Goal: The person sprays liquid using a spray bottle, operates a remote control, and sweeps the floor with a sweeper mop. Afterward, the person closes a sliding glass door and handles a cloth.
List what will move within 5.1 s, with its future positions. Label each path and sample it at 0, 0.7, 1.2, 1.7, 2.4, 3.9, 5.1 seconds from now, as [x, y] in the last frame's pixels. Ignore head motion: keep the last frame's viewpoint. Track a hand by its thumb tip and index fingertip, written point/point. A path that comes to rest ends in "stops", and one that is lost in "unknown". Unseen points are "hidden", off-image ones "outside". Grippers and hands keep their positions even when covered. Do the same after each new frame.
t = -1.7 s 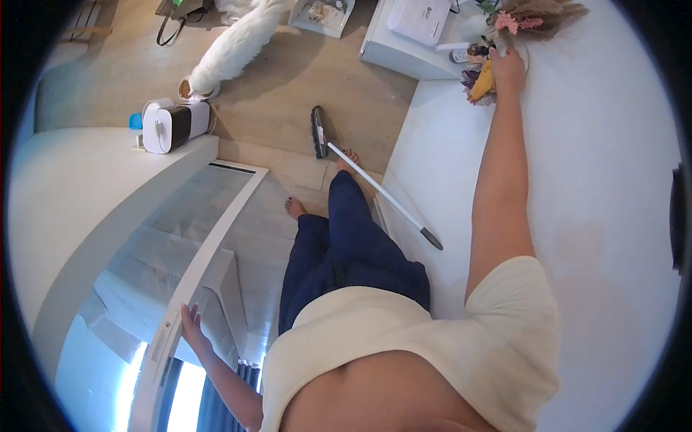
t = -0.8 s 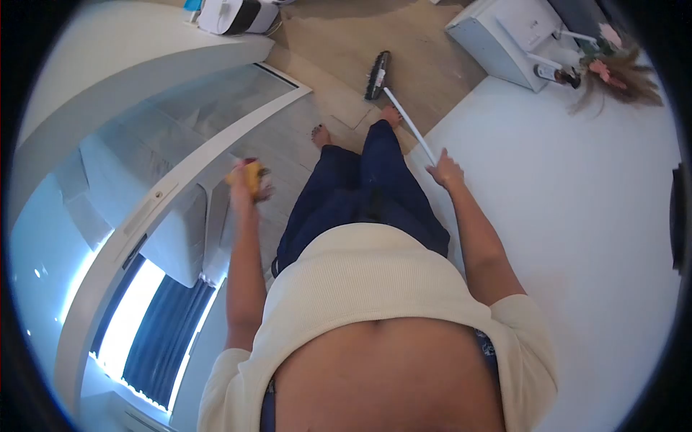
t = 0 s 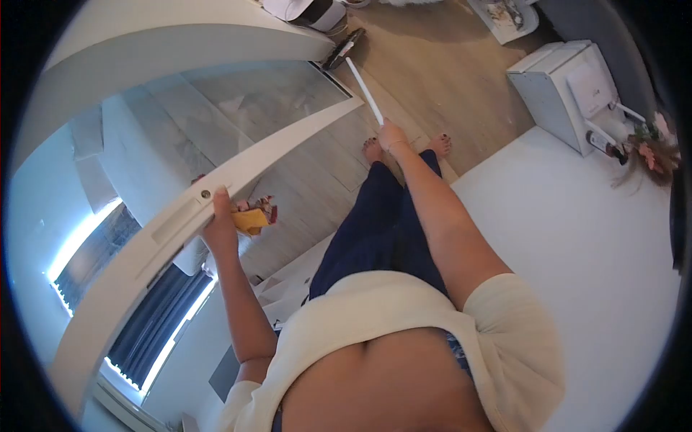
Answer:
yellow and patterned cloth bundle: [252, 218] [230, 191] [221, 175] [219, 171] [262, 183] outside outside
white-handled broom: [365, 92] [404, 135] [435, 137] [481, 137] [495, 152] [481, 143] [531, 109]
white-framed sliding glass door: [178, 130] [160, 147] [178, 126] [188, 131] hidden hidden hidden
left hand: [221, 188]/[214, 185] [204, 159]/[196, 157] [194, 141]/[190, 142] [192, 143]/[191, 141] [238, 148]/[251, 157] outside outside
right hand: [381, 127]/[383, 123] [442, 190]/[444, 176] [465, 186]/[465, 172] [517, 178]/[508, 160] [506, 211]/[505, 203] [453, 133]/[450, 135] [511, 104]/[508, 110]

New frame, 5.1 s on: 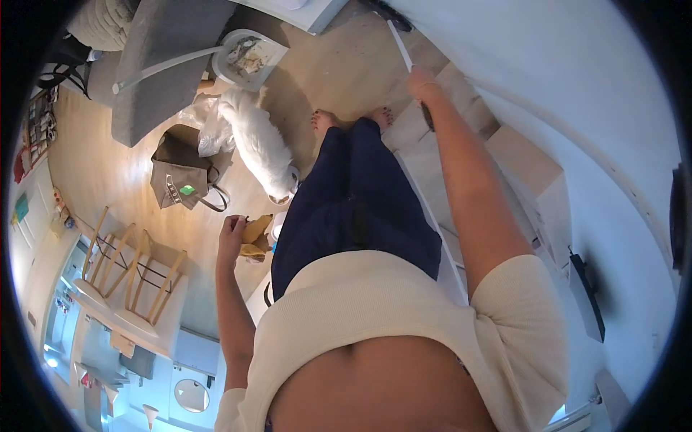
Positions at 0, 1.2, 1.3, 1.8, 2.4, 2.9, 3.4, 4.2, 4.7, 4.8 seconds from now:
yellow and patterned cloth bundle: [256, 237] [253, 230] [255, 235] [251, 233] [157, 106] [162, 122] [172, 142] [178, 144] [178, 150] [176, 150]
white-handled broom: [402, 49] [391, 73] [391, 72] [413, 105] [374, 114] [343, 77] [359, 106] [326, 113] [314, 122] [317, 117]
long-handled white dustpan: [249, 58] [249, 58] [249, 58] [249, 58] [243, 61] [236, 73] [243, 86] [244, 89] stops
left hand: [241, 219]/[243, 219] [240, 212]/[243, 213] [243, 216]/[245, 217] [232, 213]/[235, 216] [145, 83]/[125, 78] [140, 109]/[139, 110] [150, 135]/[149, 138] [158, 139]/[156, 141] [157, 149]/[154, 151] [155, 150]/[152, 153]
right hand: [410, 82]/[414, 77] [409, 122]/[411, 110] [402, 115]/[405, 105] [416, 158]/[420, 141] [365, 165]/[374, 150] [323, 123]/[330, 108] [341, 154]/[345, 139] [306, 169]/[311, 156] [287, 167]/[289, 162] [292, 166]/[296, 160]

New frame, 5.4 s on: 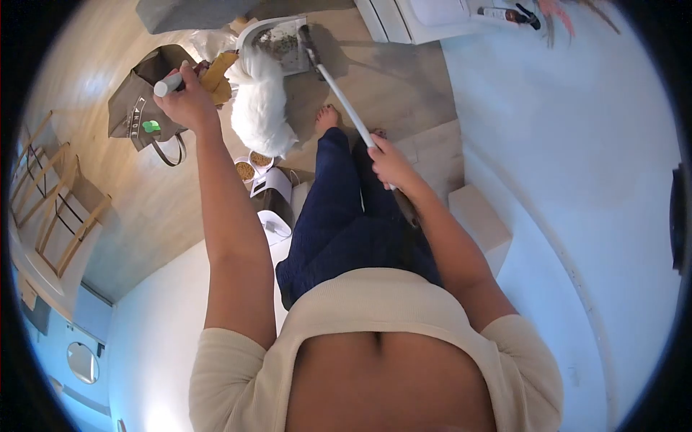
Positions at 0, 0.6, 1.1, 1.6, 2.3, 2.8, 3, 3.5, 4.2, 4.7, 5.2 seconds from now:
yellow and patterned cloth bundle: [218, 76] [209, 78] [205, 75] [235, 135] [318, 155] [344, 164] [344, 166] [346, 157] [332, 154] [334, 160] [329, 162]
white-handled broom: [344, 103] [354, 53] [364, 71] outside outside stops
long-handled white dustpan: [278, 45] [249, 43] [237, 49] [270, 37] stops
left hand: [189, 65]/[182, 73] [179, 72]/[171, 83] [176, 74]/[168, 85] [194, 132]/[197, 131] [273, 170]/[286, 162] [308, 180]/[320, 172] [311, 182]/[322, 173] [316, 177]/[325, 167] [303, 176]/[311, 163] [308, 180]/[315, 167] [303, 183]/[307, 170]
right hand: [372, 148]/[371, 139] [348, 84]/[352, 79] [368, 101]/[368, 97] outside unknown

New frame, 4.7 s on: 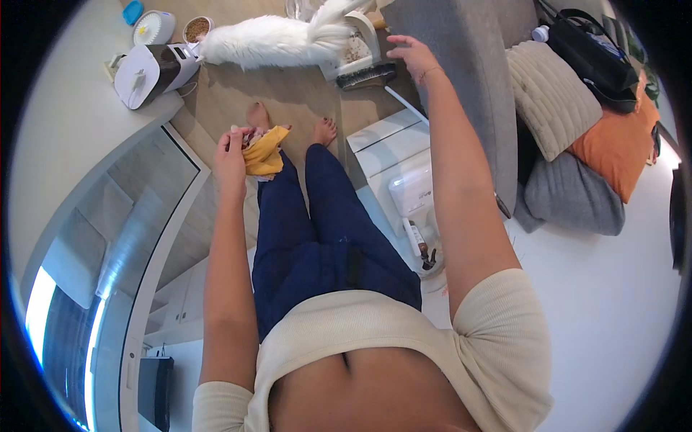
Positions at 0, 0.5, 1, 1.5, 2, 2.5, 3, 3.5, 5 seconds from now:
yellow and patterned cloth bundle: [264, 150] [267, 148] [325, 113] [339, 135] [322, 169] [237, 165] [266, 145] hidden [208, 247]
white-framed sliding glass door: [103, 243] [103, 243] [103, 243] [103, 243] [103, 243] [103, 243] [103, 243] [103, 243] [146, 360]
left hand: [235, 127]/[249, 130] [239, 125]/[251, 125] [197, 172]/[183, 163] unknown
right hand: [392, 52]/[393, 43] [358, 102]/[357, 74] [360, 128]/[351, 111] [366, 146]/[368, 133] [345, 172]/[344, 160] [247, 154]/[237, 143] [271, 138]/[262, 123] unknown

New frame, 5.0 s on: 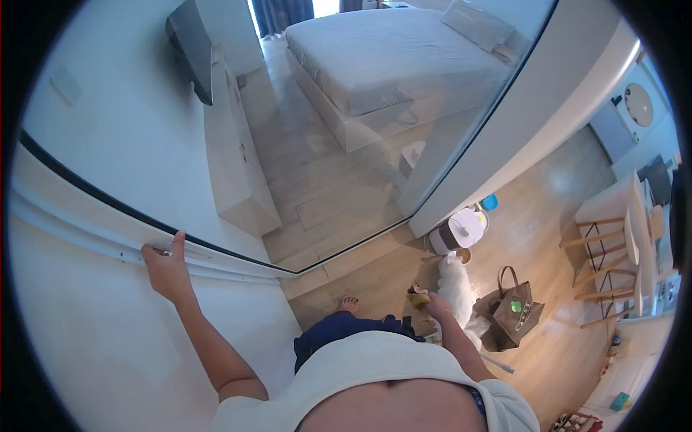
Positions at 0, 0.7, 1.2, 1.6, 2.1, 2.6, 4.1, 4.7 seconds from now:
yellow and patterned cloth bundle: [419, 297] [403, 281] [404, 291] [407, 286] [399, 291] [401, 292] [446, 377] outside
white-framed sliding glass door: [324, 140] [290, 154] [270, 169] [267, 173] [275, 175] [409, 186] stops
left hand: [181, 233]/[159, 249] [158, 239]/[115, 251] [158, 241]/[116, 265] [158, 237]/[114, 265] [162, 255]/[125, 282] [166, 248]/[124, 275] [484, 280]/[479, 273] [414, 272]/[409, 265]
right hand: [423, 303]/[427, 295] [411, 288]/[411, 279] [414, 292]/[414, 284] [418, 290]/[418, 283] [413, 294]/[410, 285] [411, 293]/[410, 284] [452, 379]/[453, 380] outside

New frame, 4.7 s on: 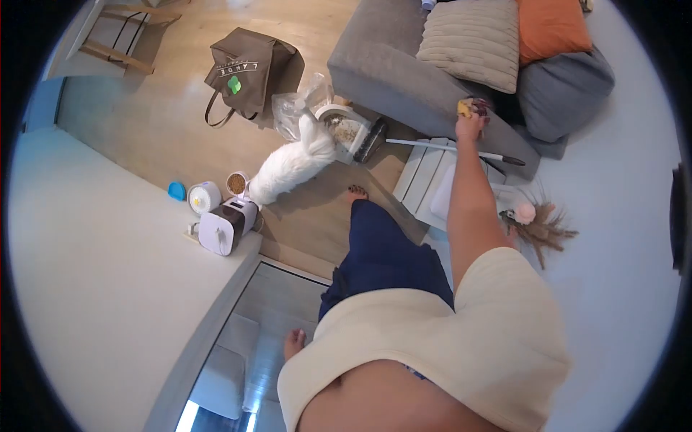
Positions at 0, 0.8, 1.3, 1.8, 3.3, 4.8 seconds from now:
yellow and patterned cloth bundle: [472, 109] [447, 84] [331, 48] [291, 51] [358, 103] [435, 177]
clear plastic wrapper: hidden hidden hidden hidden [347, 124] [337, 144]
left hand: [302, 332]/[300, 331] [282, 294]/[280, 292] [268, 260]/[267, 257] [260, 274]/[259, 272] [338, 117]/[328, 108] [325, 135]/[321, 127]
right hand: [463, 113]/[470, 111] [429, 77]/[435, 74] [341, 52]/[347, 45] [302, 51]/[307, 44] [383, 115]/[366, 105] [453, 184]/[448, 170]

